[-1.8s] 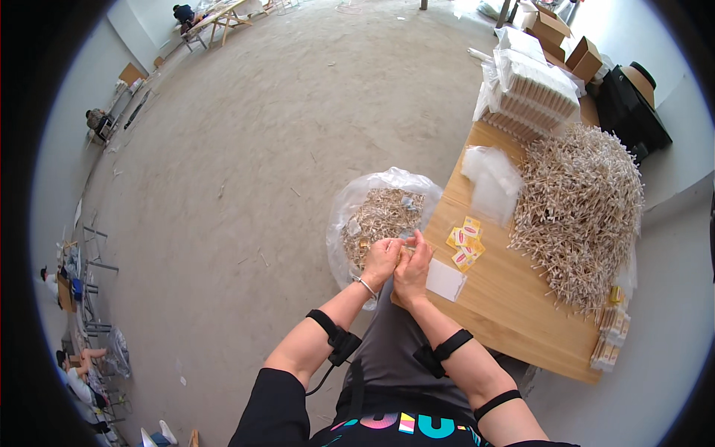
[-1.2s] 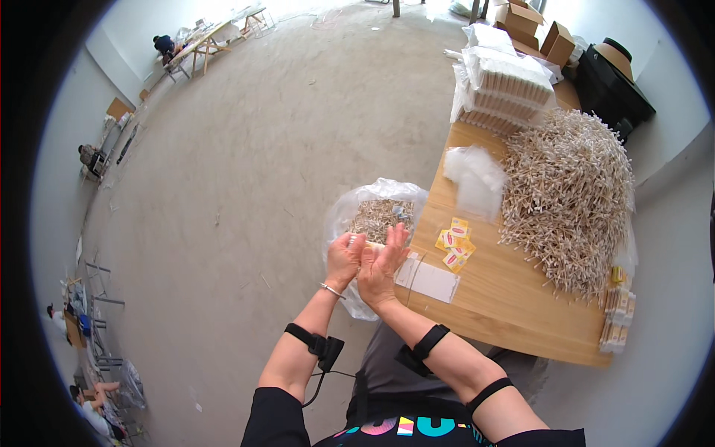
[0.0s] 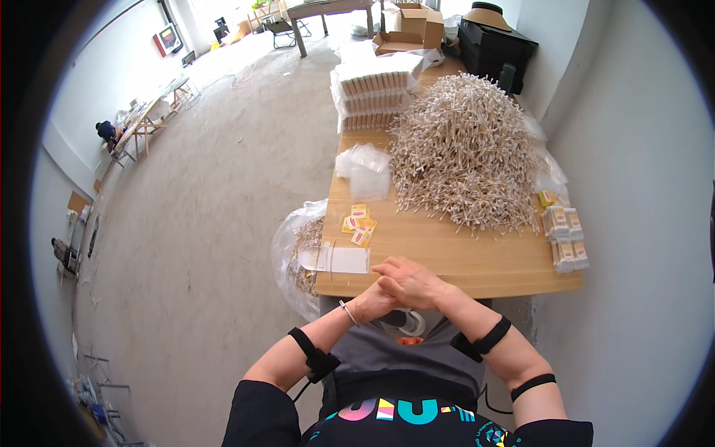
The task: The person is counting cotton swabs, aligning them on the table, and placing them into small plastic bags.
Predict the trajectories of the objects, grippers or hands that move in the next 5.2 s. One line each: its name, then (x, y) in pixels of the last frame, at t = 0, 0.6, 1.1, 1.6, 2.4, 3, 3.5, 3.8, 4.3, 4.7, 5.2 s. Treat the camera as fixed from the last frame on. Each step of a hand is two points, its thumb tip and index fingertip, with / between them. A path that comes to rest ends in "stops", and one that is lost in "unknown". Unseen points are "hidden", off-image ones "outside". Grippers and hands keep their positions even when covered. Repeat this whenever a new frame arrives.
small plastic bag filled with cotton swabs: hidden (381, 277) (382, 278) (386, 282) (396, 280) (399, 272) (407, 275) (407, 271) (407, 273) stops
left hand: (412, 302)/(420, 289) (400, 288)/(404, 282) (400, 292)/(404, 287) (397, 294)/(402, 286) (406, 295)/(411, 288) (402, 275)/(402, 268) (402, 271)/(402, 271) (402, 278)/(402, 264) (402, 279)/(400, 271) stops
right hand: (379, 284)/(375, 267) (398, 280)/(393, 275) (398, 281)/(397, 276) (401, 285)/(404, 279) (401, 270)/(403, 270) (405, 271)/(405, 270) (409, 267)/(411, 271) (408, 273)/(408, 268) (411, 278)/(410, 268) (413, 282)/(410, 274) (407, 283)/(406, 273)

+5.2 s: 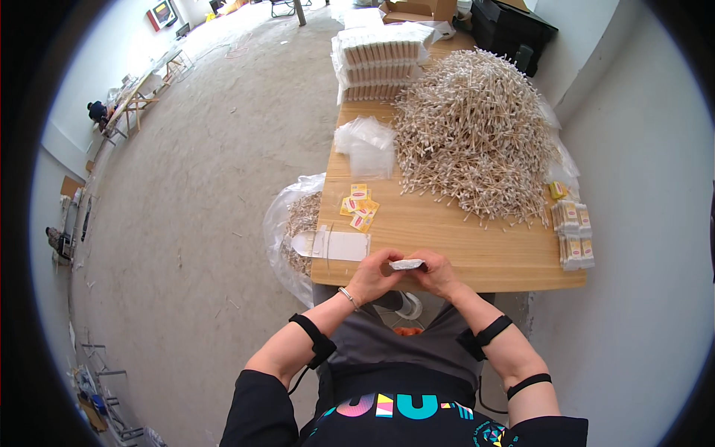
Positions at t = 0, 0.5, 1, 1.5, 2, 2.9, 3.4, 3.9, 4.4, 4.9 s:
right hand: (409, 271)/(408, 261) (413, 267)/(410, 253) (414, 268)/(412, 256) (410, 270)/(407, 257) (417, 265)/(409, 253) (410, 260)/(411, 255) (404, 262)/(410, 257) (414, 261)/(418, 254) (412, 259)/(412, 258) (415, 272)/(416, 274)

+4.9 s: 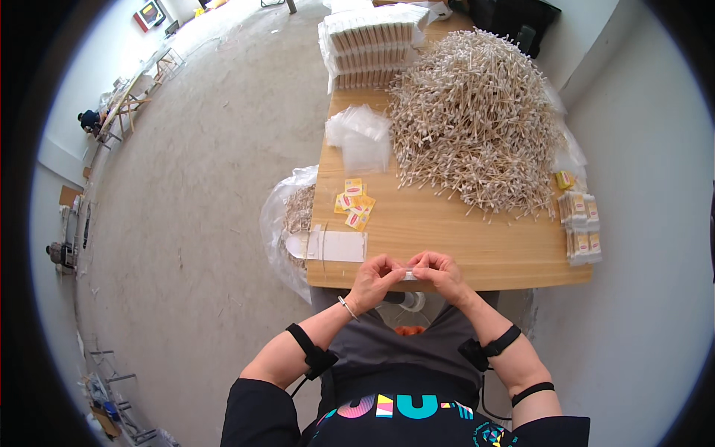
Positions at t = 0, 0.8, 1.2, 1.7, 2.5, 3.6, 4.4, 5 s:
small plastic bag filled with cotton swabs: (409, 274) (407, 275) (431, 273) (430, 288) (429, 283) (418, 267) stops
left hand: (403, 271)/(400, 273) (404, 276)/(404, 266) (405, 273)/(406, 244) (436, 292)/(443, 274) (432, 293)/(441, 276) (414, 269)/(414, 255) (407, 267)/(409, 260) (401, 268)/(402, 259)
right hand: (415, 271)/(417, 273) (416, 276)/(416, 269) (435, 250)/(432, 257) (421, 260)/(414, 266) (418, 265)/(409, 270) (421, 270)/(421, 256) (414, 269)/(416, 262) (417, 269)/(418, 261)

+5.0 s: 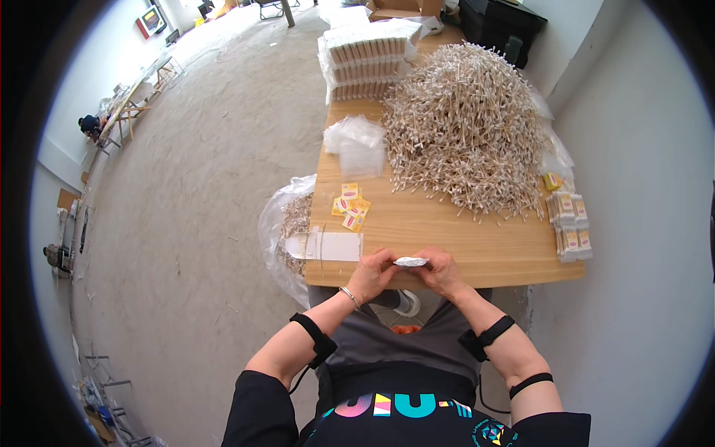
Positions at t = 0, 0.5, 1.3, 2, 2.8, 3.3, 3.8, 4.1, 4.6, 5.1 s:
small plastic bag filled with cotton swabs: (411, 263) (408, 262) (411, 267) (398, 261) (591, 247) (581, 241) stops
empty clear plastic bag: hidden hidden hidden hidden hidden hidden hidden (363, 160) (369, 163) (371, 178)
left hand: (396, 268)/(397, 260) (405, 266)/(404, 256) (397, 270)/(406, 259) (394, 260)/(397, 257) (374, 245)/(379, 246) (372, 248)/(376, 247) (393, 253)/(393, 248) (390, 257)/(393, 250) (390, 257)/(393, 251) (381, 248)/(383, 242)
right hand: (411, 269)/(411, 261) (418, 266)/(413, 254) (424, 270)/(418, 258) (402, 258)/(406, 259) (591, 256)/(589, 260) (581, 249)/(579, 255) (558, 202)/(561, 200) (382, 174)/(391, 171) (395, 174)/(400, 176) (391, 185)/(394, 188)

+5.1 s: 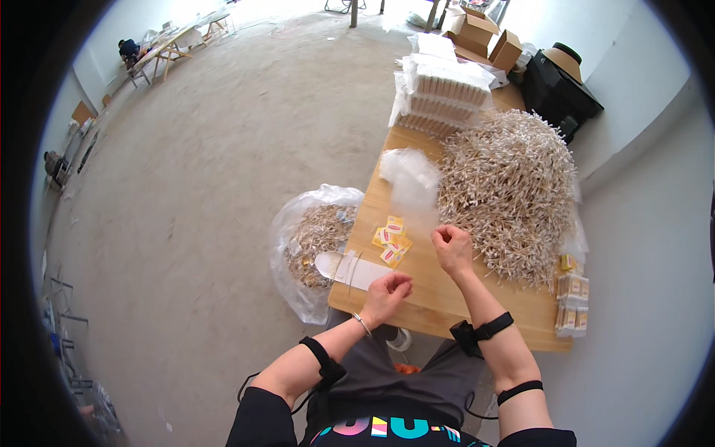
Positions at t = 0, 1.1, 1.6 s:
empty clear plastic bag: (420, 218) (344, 235) (330, 232)
left hand: (409, 287)/(411, 281) (347, 256)/(343, 256) (332, 249)/(335, 249)
right hand: (437, 231)/(437, 233) (359, 247)/(366, 246) (345, 253)/(352, 254)

